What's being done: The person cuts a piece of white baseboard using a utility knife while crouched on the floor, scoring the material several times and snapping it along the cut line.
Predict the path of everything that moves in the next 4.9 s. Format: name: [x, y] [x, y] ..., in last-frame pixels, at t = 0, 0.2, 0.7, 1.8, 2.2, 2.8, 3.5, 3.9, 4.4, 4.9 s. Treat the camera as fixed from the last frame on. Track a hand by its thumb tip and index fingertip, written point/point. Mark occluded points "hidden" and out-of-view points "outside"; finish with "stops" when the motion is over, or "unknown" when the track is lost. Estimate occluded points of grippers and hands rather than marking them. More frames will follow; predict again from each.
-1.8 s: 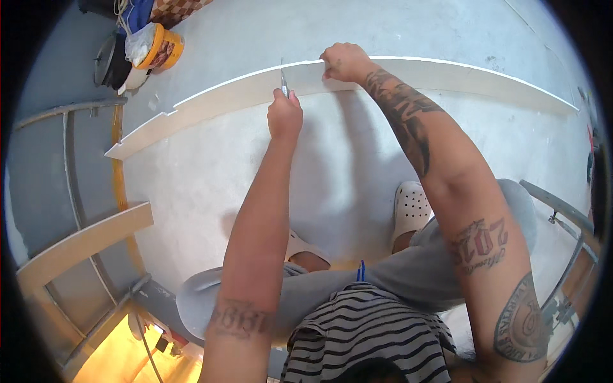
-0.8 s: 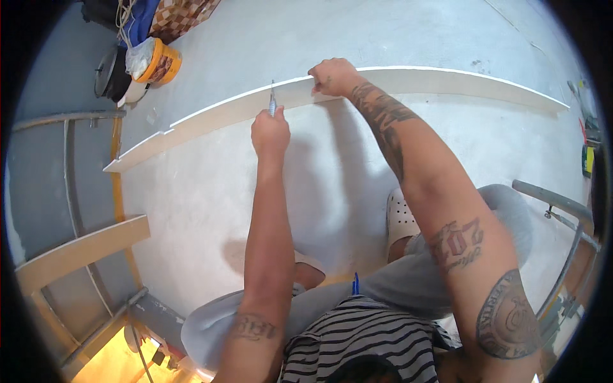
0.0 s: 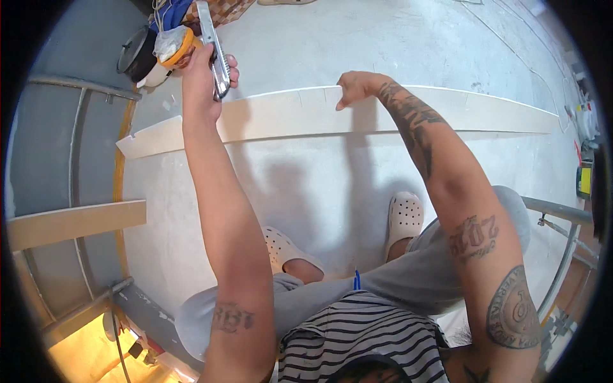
silver utility knife: [214, 53] [228, 49] [263, 88] [303, 104] [312, 102] [313, 103] [311, 102] [306, 104] [298, 105] [287, 105]
left hand: [213, 42]/[219, 45] [224, 47]/[231, 49] [264, 88]/[266, 88] [300, 106]/[294, 105] [313, 102]/[304, 104] [313, 102]/[304, 106] [313, 105]/[300, 107] [308, 106]/[297, 109] [298, 105]/[288, 108] [288, 104]/[281, 109]
right hand: [343, 107]/[342, 93] [342, 107]/[342, 92] [339, 105]/[341, 82] [345, 117]/[386, 87] unknown

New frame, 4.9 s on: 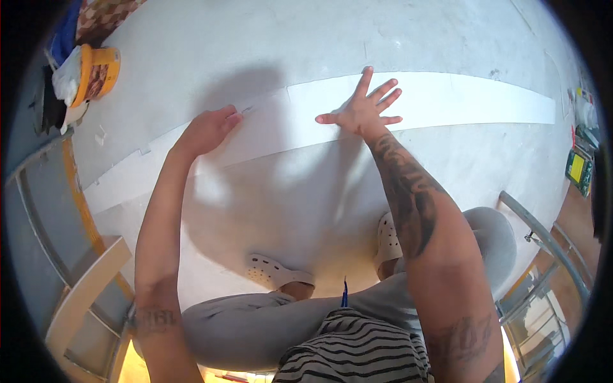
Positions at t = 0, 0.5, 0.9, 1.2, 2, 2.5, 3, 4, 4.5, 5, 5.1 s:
long white notched baseboard: [302, 116] [282, 114] [284, 129] [287, 143] [306, 146] [300, 150] [307, 150] [306, 147] [290, 141] [288, 120] [293, 120]
silver utility knife: [237, 114] [234, 134] [233, 125] [267, 105] [268, 123] [253, 133] [261, 129] [282, 119] [157, 89] [234, 134] [273, 136]
small white baseboard offcut: hidden hidden hidden hidden [284, 147] [284, 147] [284, 147] [289, 139] [183, 91] [180, 120] [180, 120]
left hand: [237, 116]/[230, 119] [244, 134]/[236, 136] [245, 125]/[234, 121] [269, 123]/[258, 113] [277, 114]/[263, 121] [252, 127]/[241, 130] [287, 105]/[265, 124] [286, 137]/[271, 134] [172, 90]/[167, 100] [242, 144]/[228, 133] [276, 148]/[257, 135]
right hand: [319, 116]/[374, 68] [320, 110]/[329, 65] [328, 109]/[339, 79] [319, 124]/[336, 96] [331, 132]/[349, 118] [330, 134]/[347, 118] [333, 136]/[352, 122] [331, 136]/[351, 119] [334, 120]/[338, 104] [328, 107]/[324, 96] [335, 109]/[326, 97]

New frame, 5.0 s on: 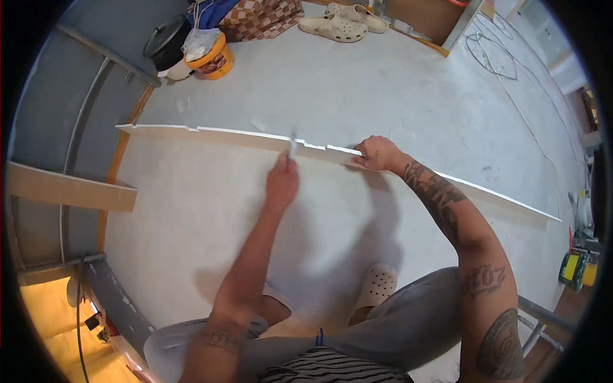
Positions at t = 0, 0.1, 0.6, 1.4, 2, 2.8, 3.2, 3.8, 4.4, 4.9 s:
long white notched baseboard: [330, 155] [333, 157] [330, 153] [330, 154] [332, 153] [334, 151] [381, 161] [341, 156] [404, 168] [389, 175]
silver utility knife: [292, 149] [316, 163] [312, 168] [314, 166] [299, 162] [319, 166] [343, 125] [373, 150] [461, 162] [407, 168]
left hand: [295, 157]/[287, 148] [315, 171]/[305, 159] [321, 180]/[313, 169] [310, 171]/[297, 180] [303, 163]/[296, 166] [315, 169]/[311, 165] [336, 132]/[335, 124] [356, 151]/[359, 147] [440, 165]/[437, 163] [382, 180]/[383, 176]
right hand: [358, 159]/[358, 153] [362, 162]/[358, 155] [373, 161]/[371, 154] [372, 160]/[372, 155] [372, 160]/[369, 153] [375, 160]/[374, 154] [416, 170]/[410, 158] [494, 203]/[498, 172] [532, 178]/[529, 174] [518, 146]/[517, 143]

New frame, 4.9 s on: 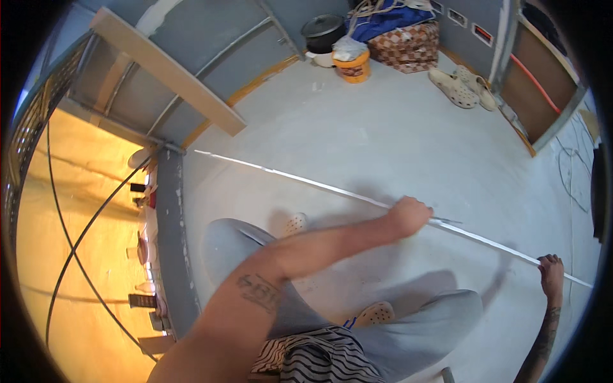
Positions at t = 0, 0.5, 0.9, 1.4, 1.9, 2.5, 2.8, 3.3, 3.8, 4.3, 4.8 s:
long white notched baseboard: [426, 220] [328, 183] [320, 171] [320, 165] [347, 172] [360, 172] [366, 174] [367, 173] [370, 175] stops
silver utility knife: [438, 220] [304, 175] [304, 163] [289, 152] [317, 202] [345, 184] [355, 189] [361, 176] stops
left hand: [416, 218]/[419, 216] [290, 178]/[297, 173] [291, 164]/[297, 160] [283, 153]/[286, 150] [315, 196]/[324, 195] [343, 190]/[347, 187] [355, 192]/[355, 191] [362, 184]/[359, 185] [363, 185]/[359, 186] [365, 177]/[358, 188] [366, 180]/[359, 188]
right hand: [541, 264]/[541, 261] [439, 203]/[439, 199] [426, 188]/[426, 185] [406, 180]/[406, 176] [388, 173]/[391, 170] [377, 172]/[385, 168] stops

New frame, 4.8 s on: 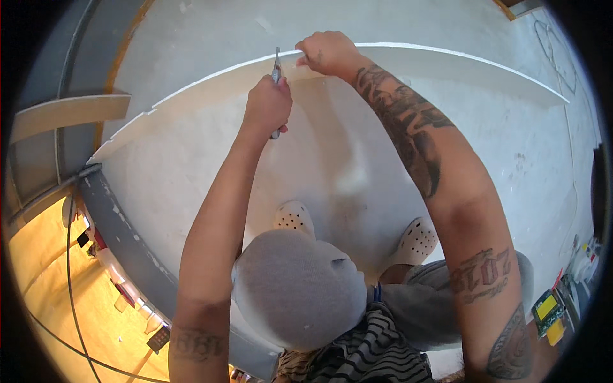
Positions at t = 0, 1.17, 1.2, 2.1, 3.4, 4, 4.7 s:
long white notched baseboard: [295, 67] [288, 67] [284, 69] [272, 70] [269, 70] [275, 70] [273, 89]
silver utility knife: [276, 79] [192, 35] [192, 43] [253, 76] [253, 78] [263, 80] [131, 109]
left hand: [286, 78]/[280, 94] [215, 44]/[217, 60] [210, 51]/[213, 67] [260, 83]/[259, 95] [263, 78]/[254, 87] [269, 83]/[261, 89] [136, 107]/[152, 104]
right hand: [298, 61]/[302, 51] [300, 63]/[304, 52] [298, 63]/[303, 52] [301, 56]/[310, 46] [270, 55]/[280, 52] [270, 56]/[282, 53] [287, 77]/[293, 67]

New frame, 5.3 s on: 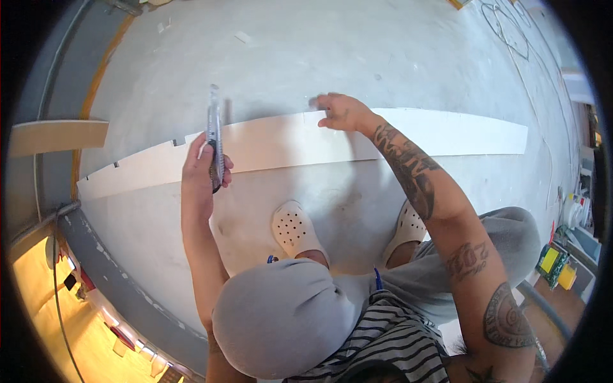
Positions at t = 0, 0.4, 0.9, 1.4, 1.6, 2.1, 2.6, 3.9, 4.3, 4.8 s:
long white notched baseboard: [292, 140] [307, 139] stops
silver utility knife: [215, 139] [259, 134] [276, 128] [299, 128] [303, 129] [305, 126] [307, 126] [281, 132] [301, 95] [324, 102]
left hand: [207, 142]/[209, 132] [257, 134]/[260, 127] [271, 133]/[278, 128] [296, 131]/[291, 127] [301, 132]/[290, 132] [305, 129]/[290, 130] [308, 131]/[293, 129] [281, 135]/[269, 133] [299, 111]/[290, 109] [312, 123]/[304, 117]
right hand: [322, 125]/[318, 109] [346, 123]/[377, 97] [335, 147]/[376, 107] stops

